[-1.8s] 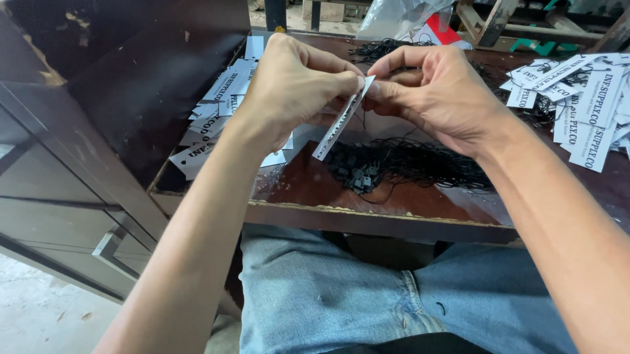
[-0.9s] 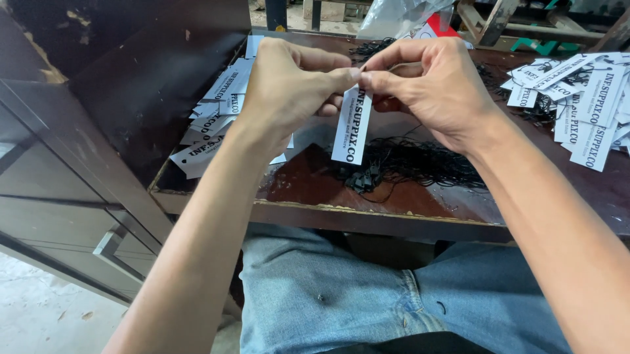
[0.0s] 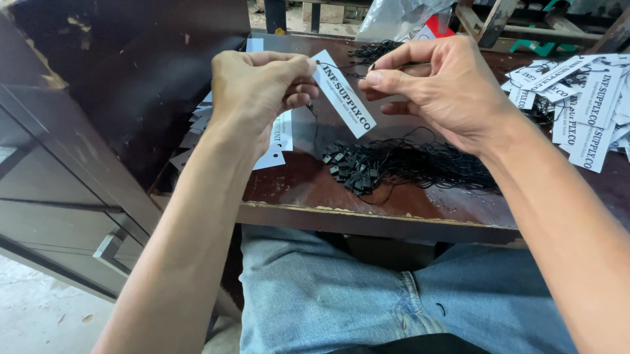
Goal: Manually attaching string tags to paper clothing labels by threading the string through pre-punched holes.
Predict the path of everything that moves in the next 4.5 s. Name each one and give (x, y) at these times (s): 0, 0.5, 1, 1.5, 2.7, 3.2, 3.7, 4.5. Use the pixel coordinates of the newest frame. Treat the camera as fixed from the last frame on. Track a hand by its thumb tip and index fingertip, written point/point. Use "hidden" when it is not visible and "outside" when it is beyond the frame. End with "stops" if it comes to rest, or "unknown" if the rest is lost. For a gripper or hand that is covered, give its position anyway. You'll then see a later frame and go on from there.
white printed paper label: (344, 94) (312, 85) (300, 86) (304, 72) (454, 34) (618, 63) (611, 63) (611, 63)
black tag string: (352, 77) (339, 76) (351, 81) (363, 107) hidden hidden hidden hidden
left hand: (314, 69)/(316, 70) (282, 60)/(284, 64) (268, 63)/(262, 66) (269, 58)/(268, 65) (289, 58)/(288, 62) (286, 71)/(292, 78) (296, 76)/(299, 95) (300, 81)/(302, 101)
right hand: (367, 80)/(370, 75) (387, 80)/(388, 75) (414, 90)/(411, 85) (392, 113)/(388, 103) (479, 67)/(476, 66) (615, 86)/(610, 105) (537, 84)/(541, 101) (359, 130)/(353, 128)

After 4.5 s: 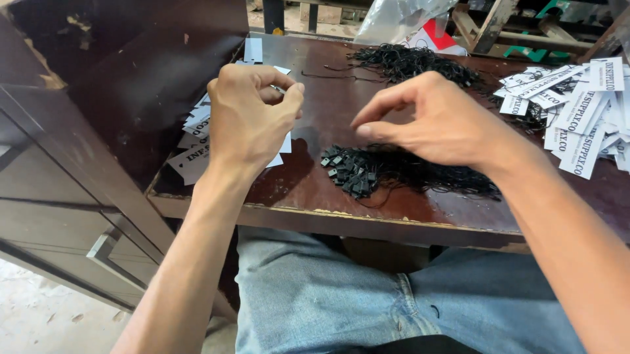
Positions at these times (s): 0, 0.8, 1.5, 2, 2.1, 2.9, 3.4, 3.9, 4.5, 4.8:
black tag string: hidden hidden (348, 127) (348, 126) (349, 127) (362, 120) (341, 98) (357, 86) (422, 116) (406, 137)
left hand: (300, 84)/(302, 104) (312, 91)/(314, 109) (323, 114)/(335, 86) (321, 106)/(342, 112) (324, 109)/(345, 100) (325, 99)/(331, 90) (302, 80)/(303, 75) (277, 77)/(288, 81) (291, 88)/(279, 73) (245, 88)/(240, 85)
right hand: (358, 134)/(352, 132) (329, 149)/(334, 146) (330, 106)/(346, 74) (333, 102)/(351, 66) (336, 102)/(347, 71) (347, 102)/(349, 61) (381, 129)/(376, 116) (433, 113)/(441, 107) (443, 96)/(432, 90) (435, 113)/(425, 91)

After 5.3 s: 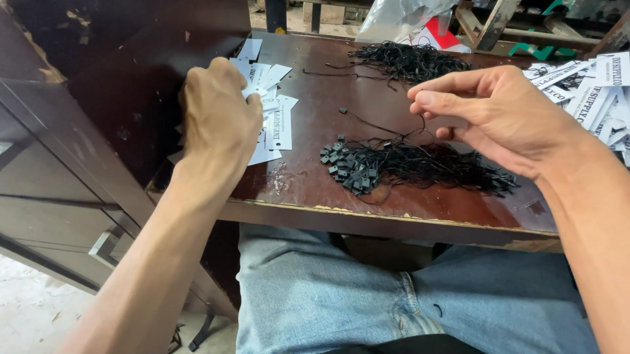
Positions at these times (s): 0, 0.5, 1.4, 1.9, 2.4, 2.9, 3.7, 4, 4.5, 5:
black tag string: (404, 134) (399, 133) (395, 129) (394, 129) (393, 128) (387, 126) hidden hidden hidden (383, 129)
left hand: (251, 93)/(239, 85) (242, 103)/(235, 74) (206, 101)/(225, 101) (212, 95)/(233, 97) (219, 89)/(232, 67) (283, 103)/(252, 66) (359, 126)/(358, 90) (365, 125)/(362, 99) (361, 129)/(363, 106) (366, 129)/(367, 100)
right hand: (420, 104)/(412, 96) (408, 108)/(399, 104) (413, 102)/(403, 97) (413, 108)/(404, 103) (415, 112)/(406, 107) (387, 99)/(384, 96) (371, 110)/(376, 81) (372, 104)/(375, 76) (368, 103)/(371, 78) (383, 95)/(366, 85)

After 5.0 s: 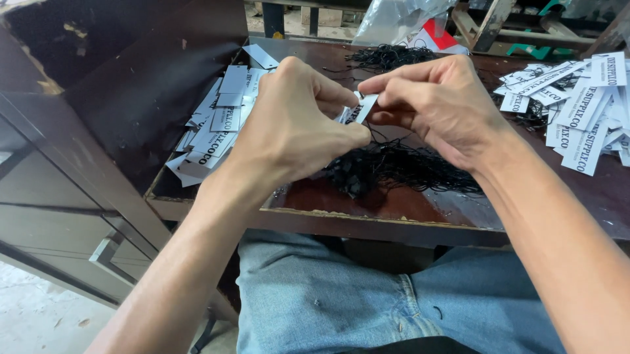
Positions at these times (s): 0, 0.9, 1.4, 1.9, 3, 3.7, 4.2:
black tag string: (377, 134) (362, 109) (353, 95) (350, 91) (358, 121) hidden hidden
white printed paper label: (355, 115) (371, 147) (348, 126) (324, 112) (306, 90) (365, 61) (601, 64)
left hand: (359, 135)/(360, 106) (355, 115)/(352, 116) (322, 104)/(322, 106) (293, 90)/(289, 93) (277, 84)/(274, 89) (278, 77)/(278, 86) (280, 77)/(282, 88)
right hand: (377, 101)/(359, 91) (359, 96)/(357, 100) (378, 85)/(376, 82) (398, 90)/(393, 79) (369, 95)/(364, 91) (403, 88)/(397, 87) (605, 76)/(597, 70)

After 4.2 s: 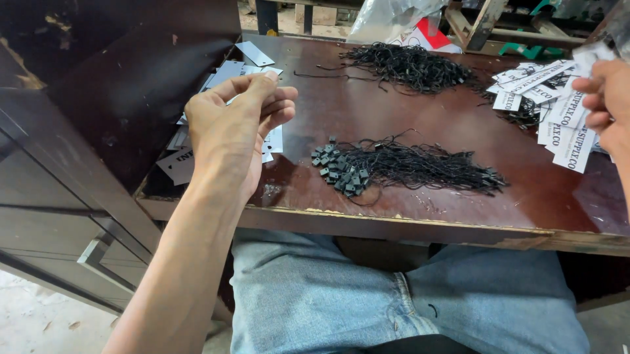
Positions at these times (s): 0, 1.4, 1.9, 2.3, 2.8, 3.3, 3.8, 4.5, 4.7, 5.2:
black tag string: hidden (346, 111) (346, 103) (339, 94) (340, 89) (339, 87) (357, 103) (363, 122) stops
left hand: (275, 73)/(277, 84) (347, 110)/(355, 118) (342, 84)/(344, 95) (305, 68)/(311, 83) (275, 54)/(277, 68) (262, 46)/(269, 64) (284, 81)/(288, 84) (252, 92)/(240, 82) (251, 83)/(235, 70) (213, 73)/(222, 64)
right hand: (597, 74)/(590, 68) (342, 124)/(341, 117) (343, 121)/(346, 118) (368, 120)/(367, 115) (397, 118)/(396, 114) (408, 127)/(403, 115) (416, 86)/(404, 85) (399, 103)/(374, 87) (385, 109)/(376, 89) (386, 99)/(382, 92)

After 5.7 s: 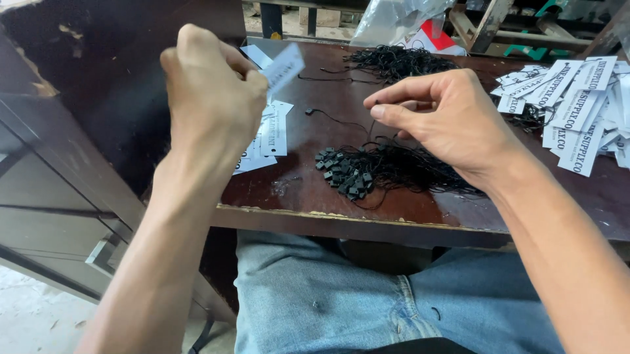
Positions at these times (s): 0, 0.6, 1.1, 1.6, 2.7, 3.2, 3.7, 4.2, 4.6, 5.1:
black tag string: (367, 131) (365, 128) (357, 131) (358, 144) (364, 143) (359, 129) (353, 113) (346, 95) (352, 92) (364, 92)
white printed paper label: (278, 75) (337, 116) (327, 112) (341, 118) (345, 123) (342, 148) (350, 158) (352, 126) (329, 106) (307, 97)
left hand: (248, 73)/(258, 78) (314, 119)/(325, 126) (333, 122)/(320, 151) (347, 132)/(359, 133) (348, 138)/(373, 137) (388, 137)/(305, 141) (353, 108)/(347, 114) (332, 94)/(331, 98) (301, 82)/(298, 89) (277, 75)/(273, 81)
right hand: (369, 114)/(365, 107) (366, 108)/(360, 100) (360, 107)/(355, 99) (355, 122)/(357, 113) (361, 111)/(350, 112) (352, 106)/(352, 116) (348, 103)/(342, 107) (355, 89)/(357, 85) (380, 91)/(379, 91) (418, 93)/(414, 96)

